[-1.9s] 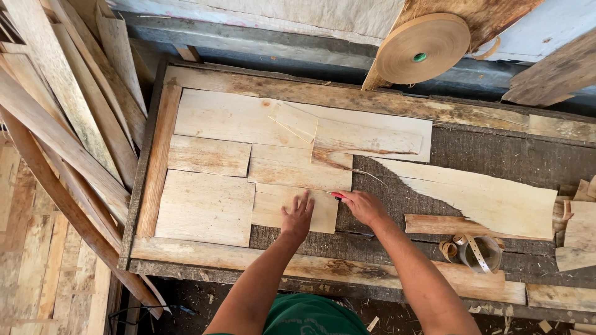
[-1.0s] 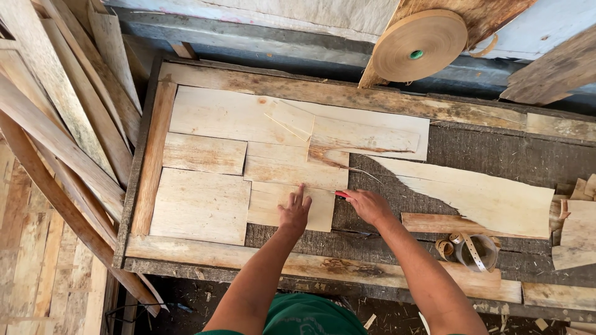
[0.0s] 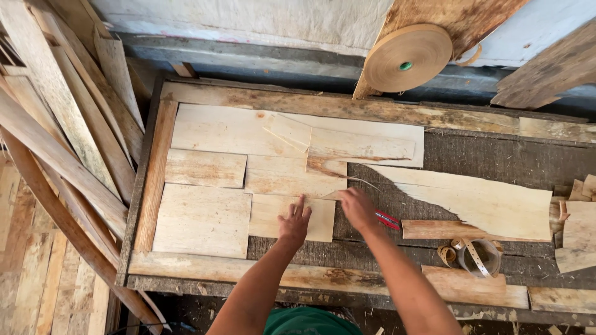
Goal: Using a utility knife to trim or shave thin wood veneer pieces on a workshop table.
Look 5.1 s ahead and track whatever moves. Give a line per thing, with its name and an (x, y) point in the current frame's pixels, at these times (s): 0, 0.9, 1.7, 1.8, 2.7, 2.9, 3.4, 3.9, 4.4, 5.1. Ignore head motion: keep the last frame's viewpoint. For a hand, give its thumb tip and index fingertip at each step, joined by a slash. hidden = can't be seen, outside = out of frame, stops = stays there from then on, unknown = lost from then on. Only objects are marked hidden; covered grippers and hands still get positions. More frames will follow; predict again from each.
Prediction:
red utility knife: (386, 220) (386, 220) (386, 220) (386, 220) (386, 220) (370, 211) (380, 221) (349, 225) (332, 219) (329, 217)
pale veneer strip with a dark bark edge: (359, 146) (357, 141) (355, 149) (353, 152) (329, 218) (326, 227) (328, 237) (324, 237) (321, 234) (319, 228)
thin veneer sliver: (317, 196) (298, 122) (299, 121) (299, 121) hidden hidden hidden hidden hidden hidden
left hand: (299, 228)/(308, 207) (308, 176)/(302, 176) (306, 176)/(305, 178) (309, 187)/(307, 188) (312, 205)/(310, 206) (308, 218)/(306, 222) (310, 234)/(309, 237) (310, 239)/(310, 239) (298, 254)/(289, 253) (262, 243)/(249, 223)
right hand: (342, 199)/(339, 193) (325, 130)/(324, 131) (364, 179)/(362, 183) (358, 185)/(354, 190) (349, 231)/(343, 215) (369, 216)/(373, 207) (380, 227)/(384, 216) (341, 226)/(350, 228) (328, 225)/(333, 220) (327, 222)/(332, 215)

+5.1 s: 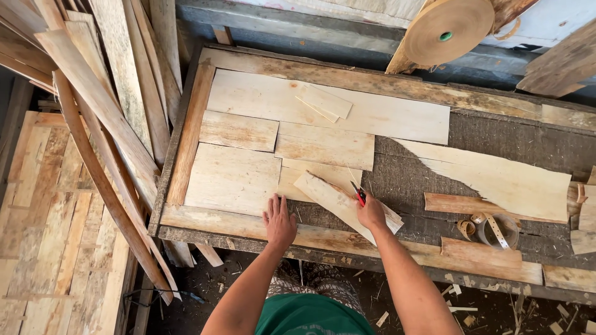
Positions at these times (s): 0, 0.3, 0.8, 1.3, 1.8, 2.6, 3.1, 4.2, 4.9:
red utility knife: (360, 195) (362, 195) (362, 195) (343, 195) (339, 197) stops
pale veneer strip with a dark bark edge: (346, 207) (348, 206) (349, 205) (331, 210) stops
left hand: (293, 216)/(282, 196) (293, 217)/(282, 196) (294, 216)/(280, 195) (301, 237)/(303, 219) stops
right hand: (356, 201)/(360, 195) (358, 200)/(362, 194) (358, 199)/(367, 195) (340, 201)/(347, 200) (337, 203)/(343, 200) stops

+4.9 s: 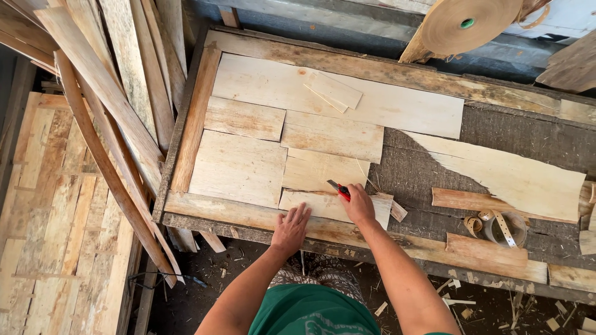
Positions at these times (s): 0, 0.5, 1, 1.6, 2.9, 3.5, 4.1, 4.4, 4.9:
red utility knife: (342, 191) (318, 202) (304, 195) (302, 195) (301, 193) (298, 194) (299, 193) (304, 193) (308, 194)
right hand: (339, 196)/(346, 193) (318, 208)/(319, 199) (312, 200)/(308, 189) (311, 200)/(306, 189) (316, 200)/(305, 187) (308, 199)/(302, 187) (313, 200)/(303, 187) (321, 200)/(307, 187) (326, 201)/(312, 188)

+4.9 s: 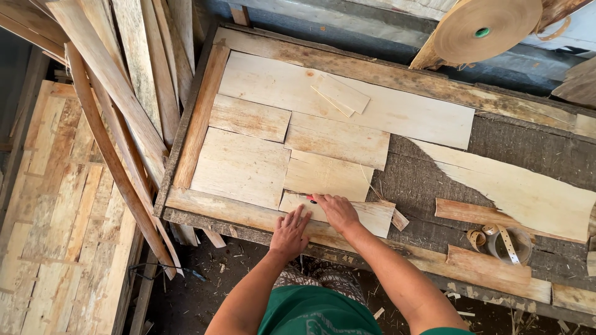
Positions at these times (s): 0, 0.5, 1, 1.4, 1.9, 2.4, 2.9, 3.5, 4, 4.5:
red utility knife: (312, 199) (324, 203) (323, 203) (321, 203) (326, 204) (340, 208) (359, 212) (380, 218) (405, 222) (394, 203)
left hand: (307, 238)/(308, 211) (311, 240)/(309, 211) (303, 226)/(313, 206) (308, 226)/(312, 205) (309, 226)/(312, 206) (309, 227)/(312, 206) (309, 226)/(313, 206) (311, 228)/(314, 207) stops
right hand: (329, 208)/(316, 193) (340, 209)/(327, 196) (339, 208)/(324, 196) (341, 209)/(323, 196) (344, 210)/(328, 199) (359, 213)/(343, 202) (381, 218)/(361, 205) (402, 225)/(382, 212) (417, 227)/(406, 215) (389, 209)/(394, 208)

